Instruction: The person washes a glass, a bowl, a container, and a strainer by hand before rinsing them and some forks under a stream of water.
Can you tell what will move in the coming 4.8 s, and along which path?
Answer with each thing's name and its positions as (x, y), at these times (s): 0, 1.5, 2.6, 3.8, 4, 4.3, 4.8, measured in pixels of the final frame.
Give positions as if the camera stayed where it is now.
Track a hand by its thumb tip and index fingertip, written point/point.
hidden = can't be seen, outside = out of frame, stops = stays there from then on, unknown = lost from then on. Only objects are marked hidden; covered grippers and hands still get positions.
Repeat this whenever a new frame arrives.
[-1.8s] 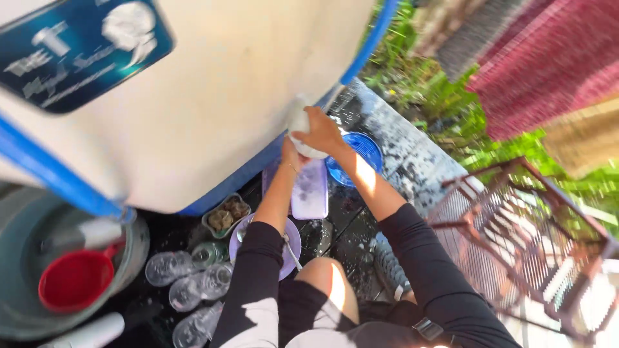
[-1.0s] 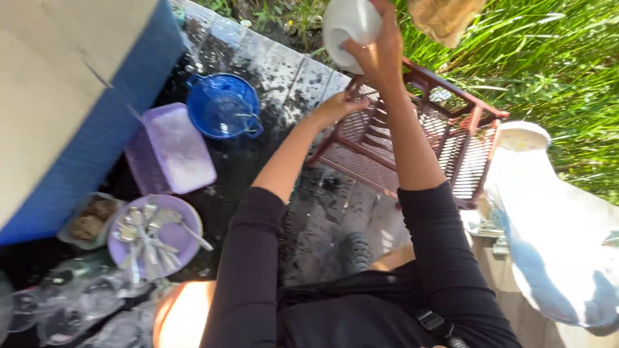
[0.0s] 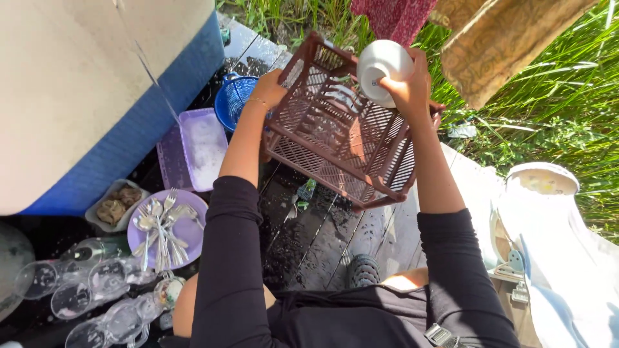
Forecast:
white ceramic bowl: (385, 72) (368, 83) stops
brown plastic dish rack: (346, 126) (364, 140) stops
bunch of metal forks and spoons: (162, 230) (162, 230) (165, 243) (203, 197) hidden hidden hidden
left hand: (286, 88)/(284, 76) (204, 70)/(203, 74) (185, 255)/(168, 257) (217, 165)/(214, 160) (193, 126)/(201, 127) (175, 115)/(181, 113) (180, 114)/(191, 128)
right hand: (379, 79)/(405, 52) (250, 98)/(251, 72) (210, 241)/(212, 235) (212, 127)/(216, 142) (190, 126)/(191, 128) (177, 117)/(180, 117) (214, 130)/(219, 133)

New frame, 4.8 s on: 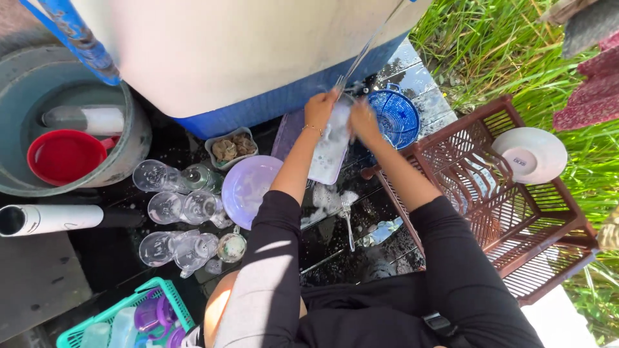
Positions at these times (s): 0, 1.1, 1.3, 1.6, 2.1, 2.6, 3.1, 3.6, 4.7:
metal forks: (338, 91) (324, 89) (328, 83) (329, 82) (334, 88) (339, 97) (335, 100) (356, 86) (450, 152)
left hand: (335, 91)/(332, 107) (322, 93)/(324, 98) (324, 88)/(323, 96) (327, 90)/(327, 100) (328, 93)/(334, 97) (337, 103)/(341, 98) (337, 94)/(341, 94) (340, 134)/(333, 124) (328, 155)/(322, 146)
right hand: (348, 118)/(350, 123) (326, 81)/(331, 78) (334, 67)/(338, 66) (336, 76)/(340, 70) (341, 69)/(342, 64) (339, 74)/(340, 70) (341, 74)/(342, 71) (362, 72)/(362, 65) (475, 138)/(486, 135)

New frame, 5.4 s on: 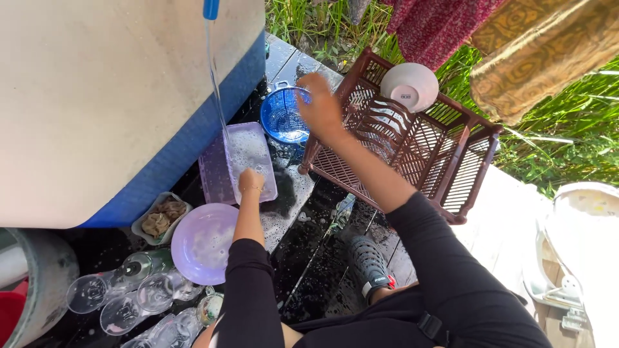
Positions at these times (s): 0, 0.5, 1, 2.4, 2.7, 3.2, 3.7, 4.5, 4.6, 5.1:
metal spoon: hidden (234, 112) (226, 134) (245, 116) (347, 50) hidden hidden hidden hidden hidden
metal fork: hidden hidden hidden hidden hidden (264, 172) (244, 150) (246, 121) (242, 120) (223, 99)
metal fork: hidden hidden hidden hidden hidden hidden hidden (251, 156) (250, 156) (224, 111)
left hand: (257, 174)/(255, 174) (233, 140)/(233, 141) (233, 144)/(236, 143) (274, 179)/(264, 170) (269, 184)/(268, 179) (263, 172)/(263, 175) (250, 168)/(249, 163) (262, 178)/(261, 176) (264, 184)/(259, 178) (229, 114)/(232, 110)
right hand: (296, 92)/(301, 83) (232, 130)/(239, 118) (219, 129)/(217, 123) (239, 93)/(236, 85) (339, 52)/(342, 29) (352, 97)/(361, 83) (251, 112)/(261, 106) (219, 102)/(222, 99) (216, 100)/(215, 94) (210, 98)/(208, 89)

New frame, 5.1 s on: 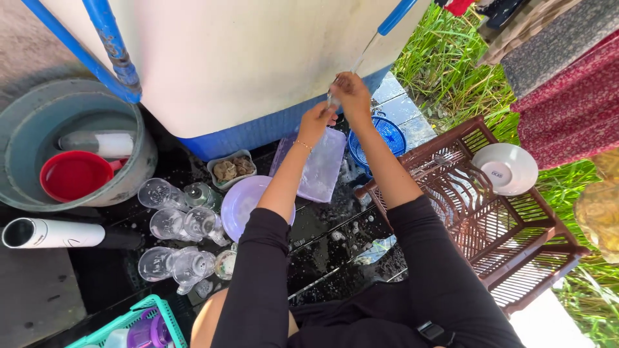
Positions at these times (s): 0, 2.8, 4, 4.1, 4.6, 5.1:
metal fork: (334, 95) hidden (434, 169) stops
metal fork: (328, 104) (304, 149) (321, 114) (321, 121) (325, 125) (320, 127)
left hand: (331, 109)/(334, 107) (310, 136)/(311, 137) (324, 123)/(325, 121) (325, 125)/(324, 122) (328, 171)/(316, 156) (325, 183)/(313, 173)

